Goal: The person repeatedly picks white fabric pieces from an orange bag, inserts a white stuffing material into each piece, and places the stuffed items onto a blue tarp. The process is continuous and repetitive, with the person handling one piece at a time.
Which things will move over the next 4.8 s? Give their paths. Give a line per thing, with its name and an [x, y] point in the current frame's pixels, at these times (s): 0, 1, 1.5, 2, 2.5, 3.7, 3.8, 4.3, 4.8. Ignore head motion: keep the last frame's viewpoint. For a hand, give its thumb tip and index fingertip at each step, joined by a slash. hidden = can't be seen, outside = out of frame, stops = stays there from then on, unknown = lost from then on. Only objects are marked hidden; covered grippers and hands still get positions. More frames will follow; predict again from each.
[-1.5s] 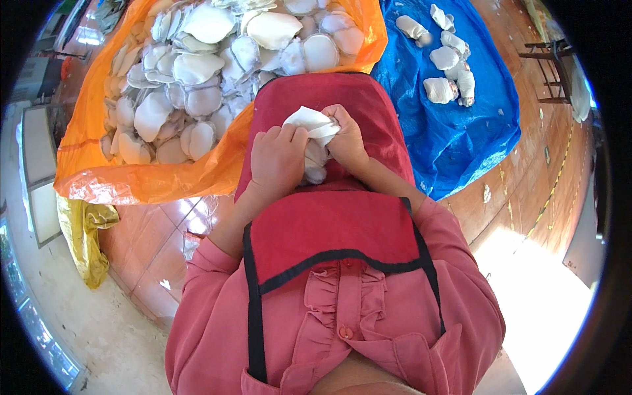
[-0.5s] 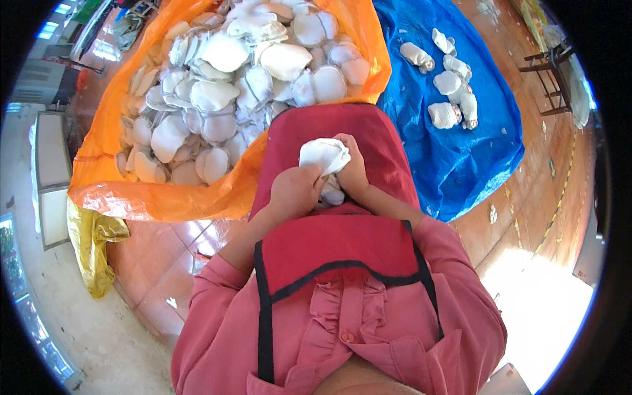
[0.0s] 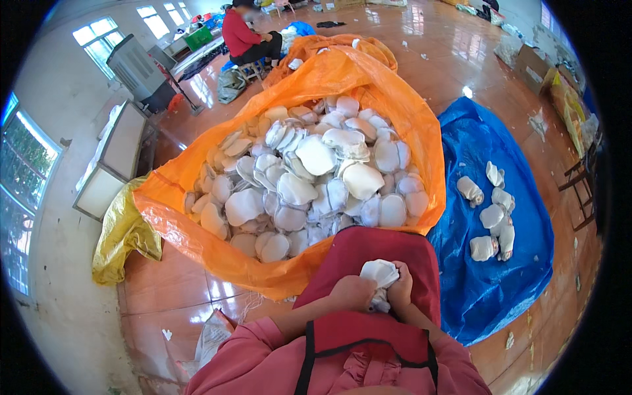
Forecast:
white and grey plush doll skin with face: [379, 279] [376, 281] [362, 275] [361, 276] [369, 271] [358, 287] [358, 287] [357, 295] [360, 292]
left hand: [371, 296]/[364, 295] [369, 272]/[368, 268] [354, 258]/[356, 255] [350, 250]/[354, 245] [370, 268]/[365, 255] [353, 289]/[349, 261] [352, 289]/[348, 257] [349, 300]/[352, 263] [355, 298]/[361, 262]
right hand: [384, 274]/[390, 266] [385, 274]/[385, 261] [383, 273]/[382, 267] [368, 280]/[375, 260] [368, 280]/[368, 266] [374, 277]/[374, 274] [374, 279]/[374, 278] [372, 285]/[368, 280] [369, 282]/[368, 278]

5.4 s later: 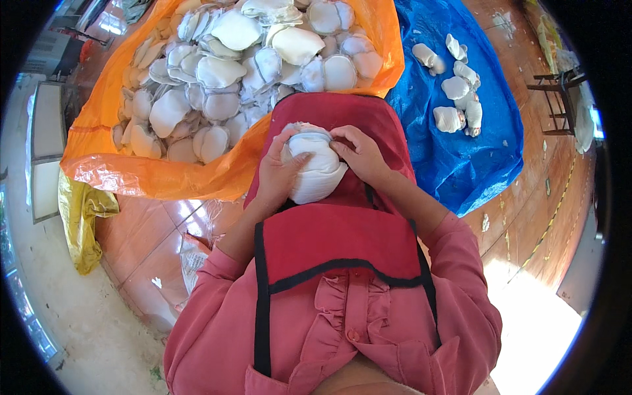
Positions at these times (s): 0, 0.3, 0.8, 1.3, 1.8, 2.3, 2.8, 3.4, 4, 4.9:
white and grey plush doll skin with face: [314, 164] [312, 162] [314, 162] [314, 154] [306, 138] [295, 136] [295, 143] [317, 150] [331, 136] [349, 132]
left hand: [309, 157]/[298, 131] [304, 157]/[295, 139] [303, 152]/[301, 158] [305, 152]/[303, 155] [290, 128]/[270, 114] [269, 123]/[274, 106] [268, 124]/[265, 111] [291, 133]/[280, 119] [308, 141]/[281, 116] [335, 161]/[323, 119]
right hand: [332, 146]/[330, 136] [329, 148]/[328, 133] [327, 145]/[321, 138] [326, 151]/[322, 148] [329, 139]/[334, 125] [309, 155]/[316, 136] [302, 180]/[301, 152] [329, 175]/[321, 154] [345, 150]/[339, 126] [382, 149]/[364, 127]

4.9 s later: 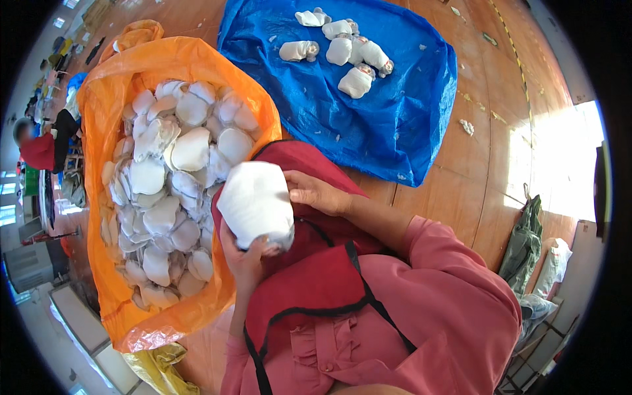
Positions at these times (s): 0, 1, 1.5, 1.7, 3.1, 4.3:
white and grey plush doll skin with face: [257, 206] [289, 174] [296, 175] [301, 165] [264, 191] [277, 146]
left hand: [263, 237]/[234, 212] [278, 206]/[250, 184] [271, 218]/[266, 212] [261, 216]/[258, 209] [267, 203]/[264, 200] [273, 196]/[275, 188]
right hand: [287, 199]/[269, 186] [296, 184]/[284, 179] [302, 173]/[290, 167] [306, 163]/[293, 159] [287, 204]/[277, 194] [306, 161]/[302, 143]

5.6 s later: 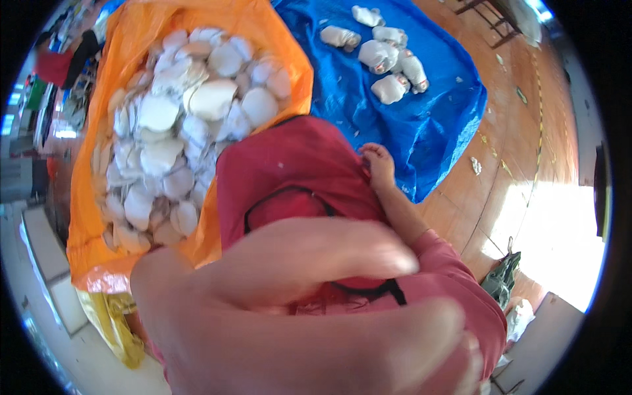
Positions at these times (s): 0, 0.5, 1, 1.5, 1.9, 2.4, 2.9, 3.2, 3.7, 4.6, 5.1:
flat white inside-out fabric piece: hidden hidden hidden hidden hidden [210, 228] [211, 226] [195, 220] [164, 211] [164, 185] [169, 201]
left hand: outside/[402, 394] outside [218, 223]/[218, 237] [194, 227]/[192, 221] [239, 218]/[236, 211] [226, 222]/[223, 221] [214, 220]/[212, 223] [192, 223]/[191, 227] [158, 222]/[157, 221] [163, 210]/[165, 199] [175, 222]/[165, 214]
right hand: [365, 153]/[364, 147] [364, 151]/[361, 146] [351, 147]/[346, 142] [349, 141]/[345, 139] [351, 141]/[348, 139] [351, 139]/[346, 136] [350, 139]/[346, 137] [348, 138]/[345, 136] [348, 140]/[344, 138] [175, 190]/[173, 157] [179, 165]/[177, 152]

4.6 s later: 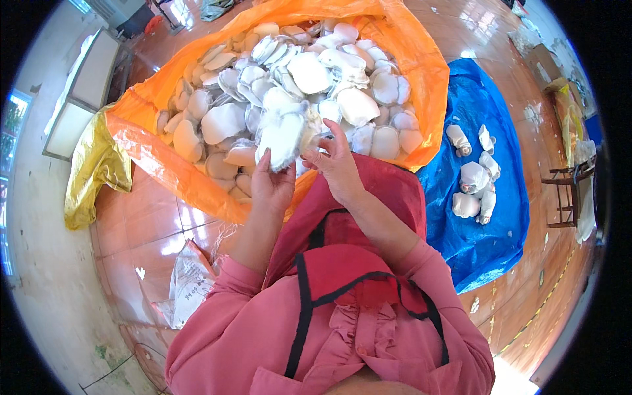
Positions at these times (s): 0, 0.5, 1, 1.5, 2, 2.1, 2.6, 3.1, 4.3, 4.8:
flat white inside-out fabric piece: [282, 134] [286, 150] [302, 165] [299, 170] [310, 181] [313, 184] [308, 165] [296, 156] [305, 155] [298, 159]
left hand: [264, 151]/[271, 144] [274, 170]/[266, 155] [303, 190]/[299, 173] [298, 195]/[298, 182] [312, 221]/[313, 209] [316, 224]/[315, 211] [294, 169]/[283, 150] [285, 160]/[277, 151] [308, 180]/[284, 155] [290, 175]/[273, 162]
right hand: [310, 149]/[322, 123] [324, 134]/[325, 122] [323, 148]/[322, 140] [320, 159]/[320, 153] [320, 160]/[321, 154] [320, 161]/[321, 154] [321, 166]/[319, 157] [314, 163]/[320, 142] [313, 197]/[305, 188] [316, 185]/[321, 166]

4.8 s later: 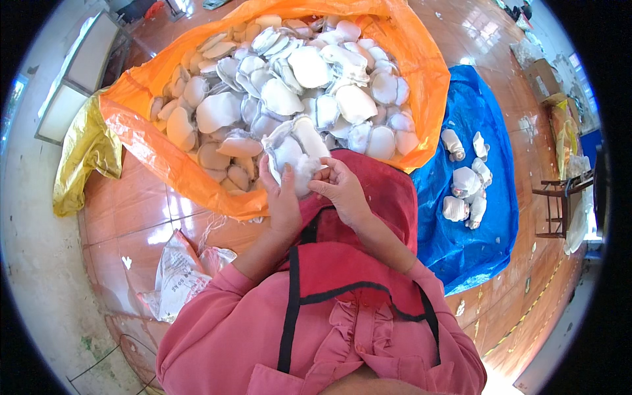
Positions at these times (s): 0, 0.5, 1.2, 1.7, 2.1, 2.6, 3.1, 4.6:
flat white inside-out fabric piece: [295, 153] [294, 156] [293, 156] [302, 158] [305, 163] [302, 166] [297, 164] [293, 153]
left hand: [286, 169]/[269, 155] [305, 182]/[274, 159] [302, 179]/[273, 157] [313, 187]/[282, 163] [312, 189]/[289, 162] [301, 196]/[318, 181] [297, 190]/[307, 169] [259, 156]/[272, 149]
right hand: [312, 180]/[317, 162] [313, 186]/[309, 175] [314, 185]/[314, 173] [316, 181]/[313, 178] [309, 208]/[297, 197] [349, 164]/[343, 155] [345, 159]/[342, 160] [336, 173]/[335, 163]

